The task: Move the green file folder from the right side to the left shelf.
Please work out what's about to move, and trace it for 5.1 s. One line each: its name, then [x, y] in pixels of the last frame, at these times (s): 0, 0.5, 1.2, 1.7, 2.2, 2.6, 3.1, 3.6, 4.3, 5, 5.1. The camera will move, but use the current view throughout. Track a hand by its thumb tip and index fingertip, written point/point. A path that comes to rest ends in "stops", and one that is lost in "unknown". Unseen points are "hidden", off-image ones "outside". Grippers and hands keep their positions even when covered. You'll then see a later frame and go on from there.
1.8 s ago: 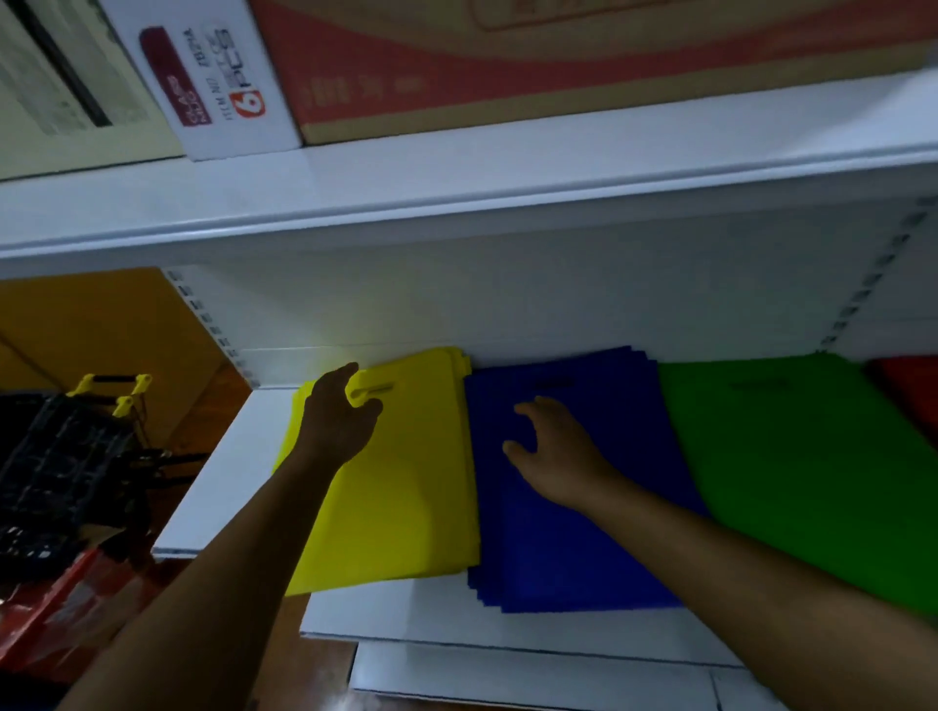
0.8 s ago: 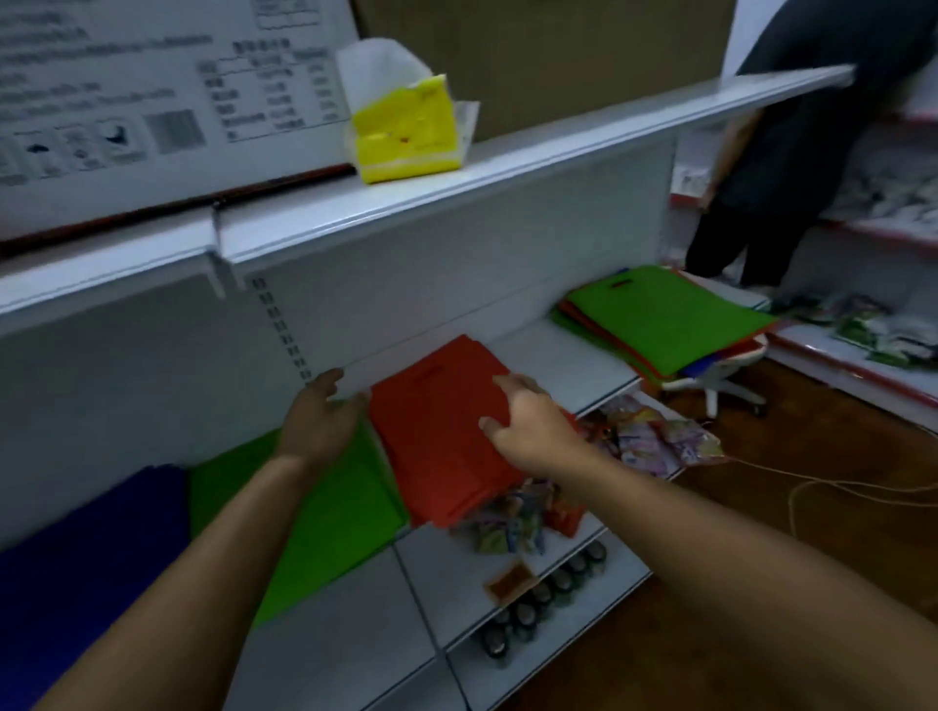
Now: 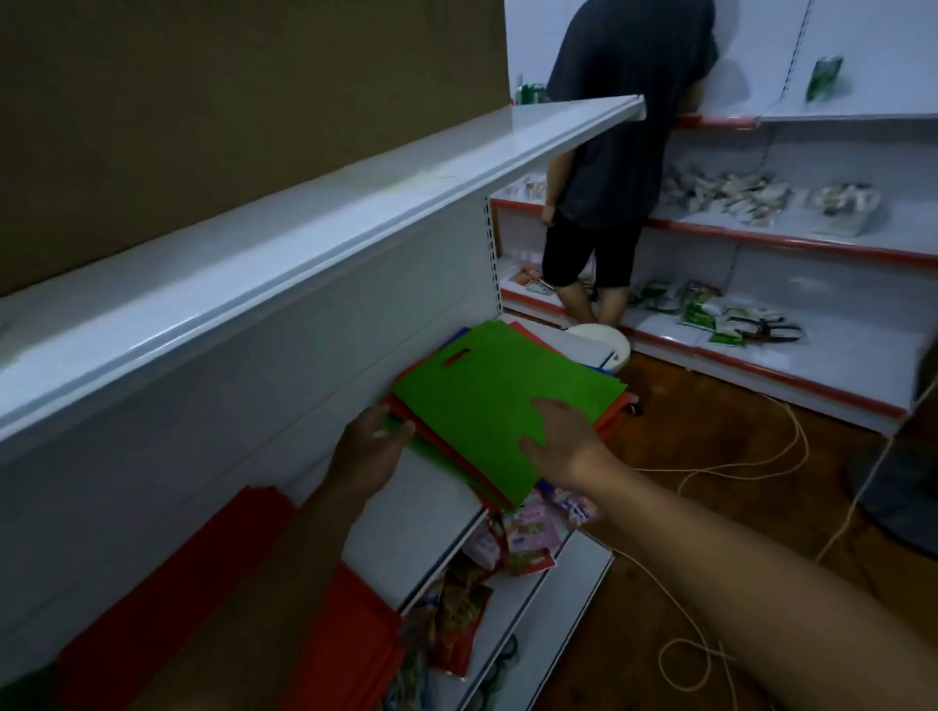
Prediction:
green bag-style folder: [501, 399] [499, 417] [500, 424] [403, 448] outside outside outside outside stops
green bag-style folder: hidden hidden hidden [479, 401] [479, 401] [479, 401] [479, 401] [479, 401] [479, 401] [502, 401] [499, 401]
left hand: [410, 426]/[390, 408] [459, 409]/[436, 391] [438, 397]/[428, 387] [327, 424]/[317, 414] outside outside outside outside [225, 495]/[184, 461] [467, 417]/[441, 410] [463, 414]/[440, 404]
right hand: [515, 436]/[534, 397] [529, 388]/[539, 354] [524, 390]/[530, 353] [461, 391]/[440, 344] [159, 660]/[122, 612] outside outside outside [357, 513]/[358, 447] [546, 396]/[549, 362] [543, 391]/[544, 358]

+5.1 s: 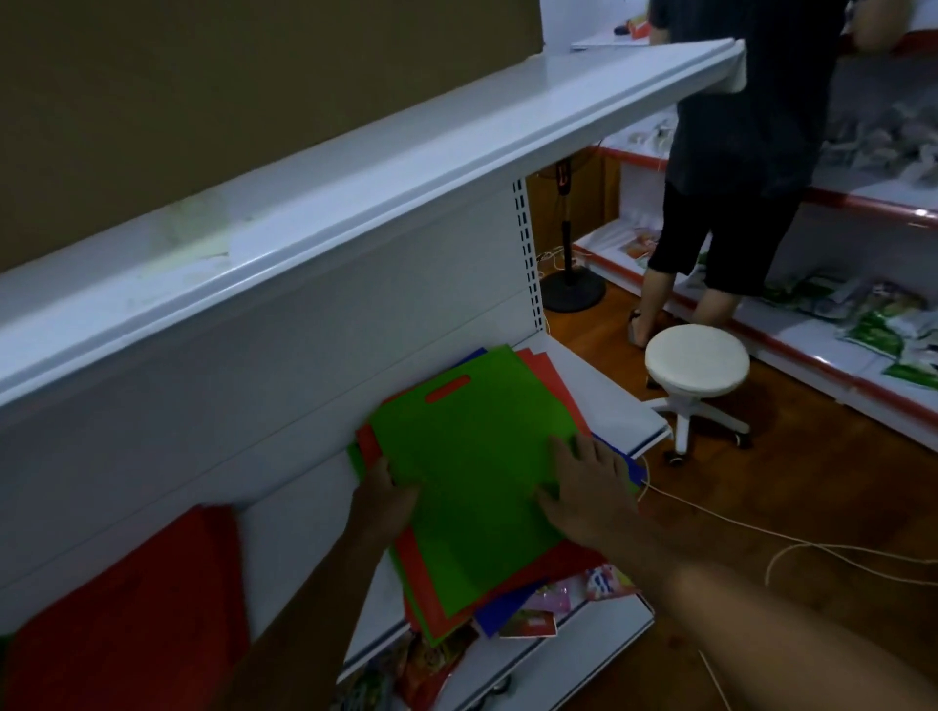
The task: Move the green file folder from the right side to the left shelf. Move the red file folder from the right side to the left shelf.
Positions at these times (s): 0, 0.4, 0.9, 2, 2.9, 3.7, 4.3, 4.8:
green bag-style folder: [481, 469] [475, 497] [360, 512] outside outside stops
red bag-style folders: hidden [533, 419] [533, 419] [533, 419] [533, 419] [533, 419] [483, 485] [471, 497]
left hand: [423, 484]/[406, 458] [414, 459]/[414, 450] [259, 469]/[266, 451] outside outside [331, 465]/[319, 429] [400, 480]/[385, 464] [391, 475]/[362, 464]
right hand: [531, 480]/[552, 427] [527, 489]/[543, 430] [453, 483]/[452, 415] outside outside [441, 504]/[451, 435] [489, 482]/[508, 427] [492, 469]/[511, 418]

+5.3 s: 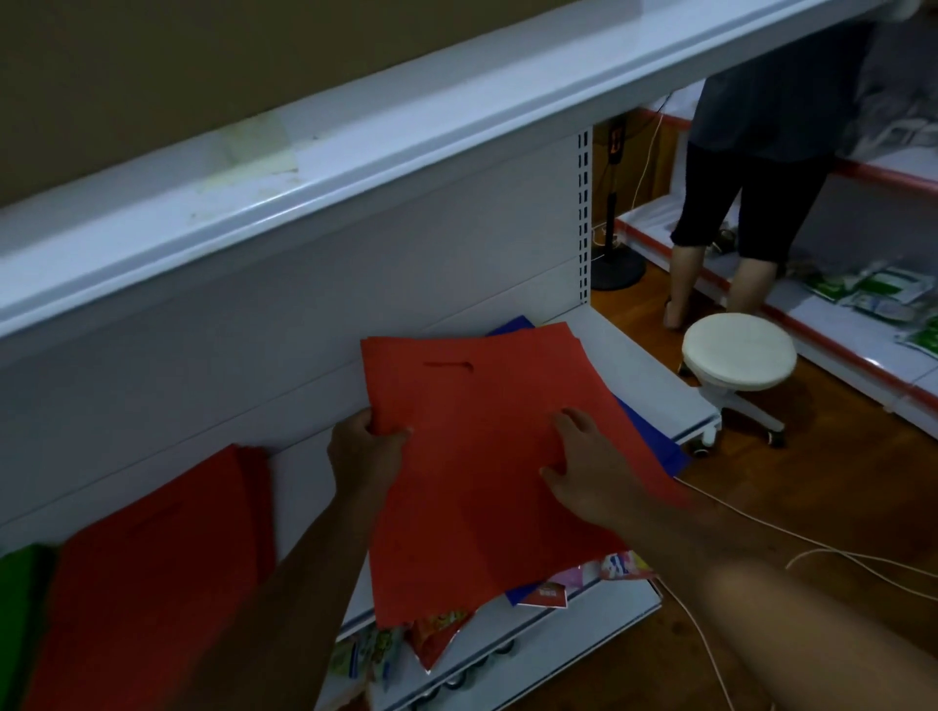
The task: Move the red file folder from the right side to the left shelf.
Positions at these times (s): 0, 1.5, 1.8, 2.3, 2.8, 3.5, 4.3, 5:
red bag-style folders: [487, 469] [155, 626] [183, 637] [149, 570] stops
red bag-style folders: hidden [527, 446] [527, 446] [527, 446] [527, 446] [502, 466] [477, 453] [421, 441]
left hand: [416, 425]/[405, 412] [31, 601]/[20, 546] [111, 623]/[91, 565] [135, 498]/[118, 462] [400, 393]/[372, 356] [435, 430]/[409, 419] [402, 414]/[397, 392] [337, 421]/[334, 404]
right hand: [538, 464]/[549, 402] [172, 572]/[172, 529] [202, 602]/[228, 535] [250, 551]/[269, 477] [489, 471]/[508, 405] [532, 449]/[561, 402] [537, 440]/[564, 399] [489, 426]/[536, 352]

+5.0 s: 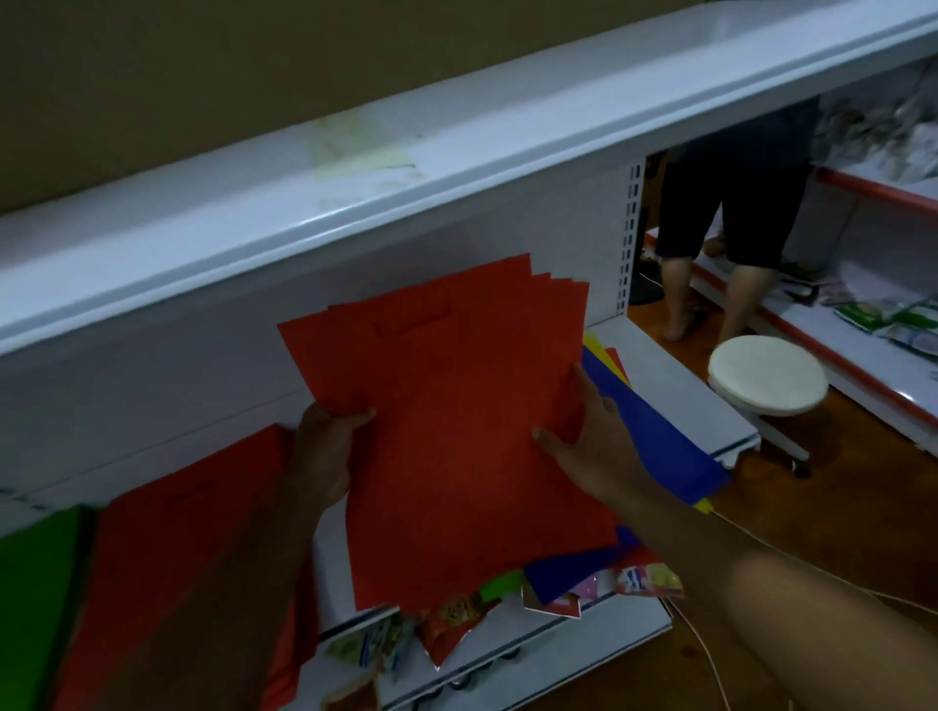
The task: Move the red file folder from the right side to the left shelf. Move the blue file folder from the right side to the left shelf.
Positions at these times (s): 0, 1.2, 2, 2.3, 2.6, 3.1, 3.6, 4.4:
red bag-style folders: [457, 437] [176, 618] [199, 531] stops
bunch of blue bag-style folders: [652, 454] [652, 454] [652, 454] [652, 454] [555, 446] [540, 457] [532, 459] [511, 485]
left hand: [379, 411]/[376, 394] [105, 575]/[82, 536] [199, 456]/[184, 422] [346, 411]/[325, 377] [454, 425]/[430, 399] [465, 434]/[430, 414] [456, 439]/[429, 422] [455, 432]/[441, 425]
right hand: [529, 426]/[578, 357] [216, 588]/[231, 509] [280, 523]/[306, 454] [433, 480]/[455, 418] [571, 454]/[599, 402] [583, 444]/[612, 402] [574, 447]/[613, 401] [557, 470]/[586, 400]

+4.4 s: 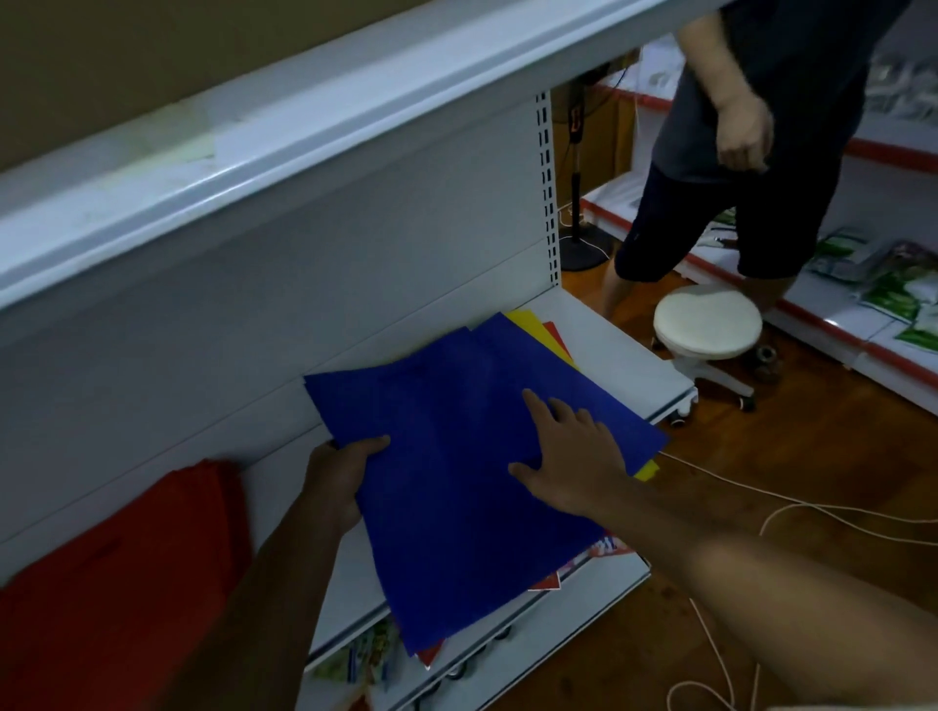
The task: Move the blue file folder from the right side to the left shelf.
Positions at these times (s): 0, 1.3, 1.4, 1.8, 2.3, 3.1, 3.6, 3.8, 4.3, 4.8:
bunch of blue bag-style folders: [469, 476] outside outside outside outside outside stops
single blue bag-style folder: hidden outside outside outside outside outside outside outside outside [440, 464]
left hand: [396, 436]/[382, 431] outside outside outside outside outside outside outside [272, 487]/[281, 448] [400, 437]/[379, 420]
right hand: [505, 458]/[526, 381] outside outside outside outside outside outside outside/[62, 657] [387, 596]/[440, 514] [526, 467]/[563, 407]

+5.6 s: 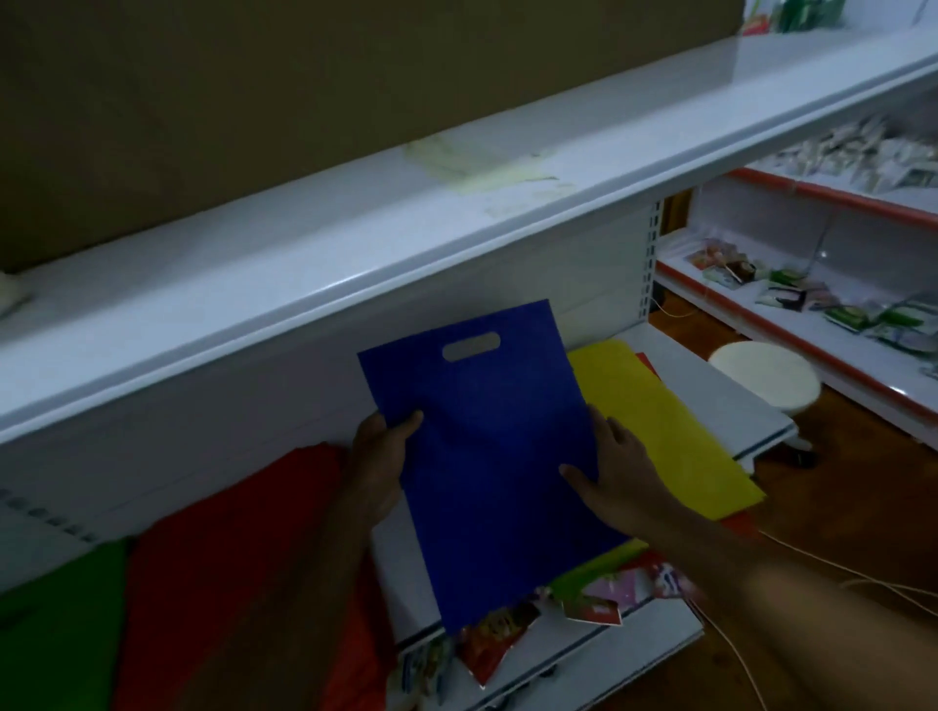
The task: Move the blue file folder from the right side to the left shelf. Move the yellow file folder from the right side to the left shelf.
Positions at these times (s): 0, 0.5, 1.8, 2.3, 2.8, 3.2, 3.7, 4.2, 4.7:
single blue bag-style folder: [495, 462] [72, 638] outside outside outside outside hidden hidden hidden
yellow bag-style folder: [660, 432] [660, 432] [660, 432] [660, 432] [660, 432] [660, 432] [660, 432] [660, 432] [575, 464]
left hand: [422, 408]/[424, 400] outside outside outside outside outside [304, 506]/[294, 454] [482, 447]/[455, 419] [518, 443]/[486, 430]
right hand: [555, 460]/[586, 398] [248, 552]/[219, 496] outside outside outside outside/[68, 612] [389, 628]/[431, 532] [582, 507]/[612, 451] [619, 459]/[643, 412]

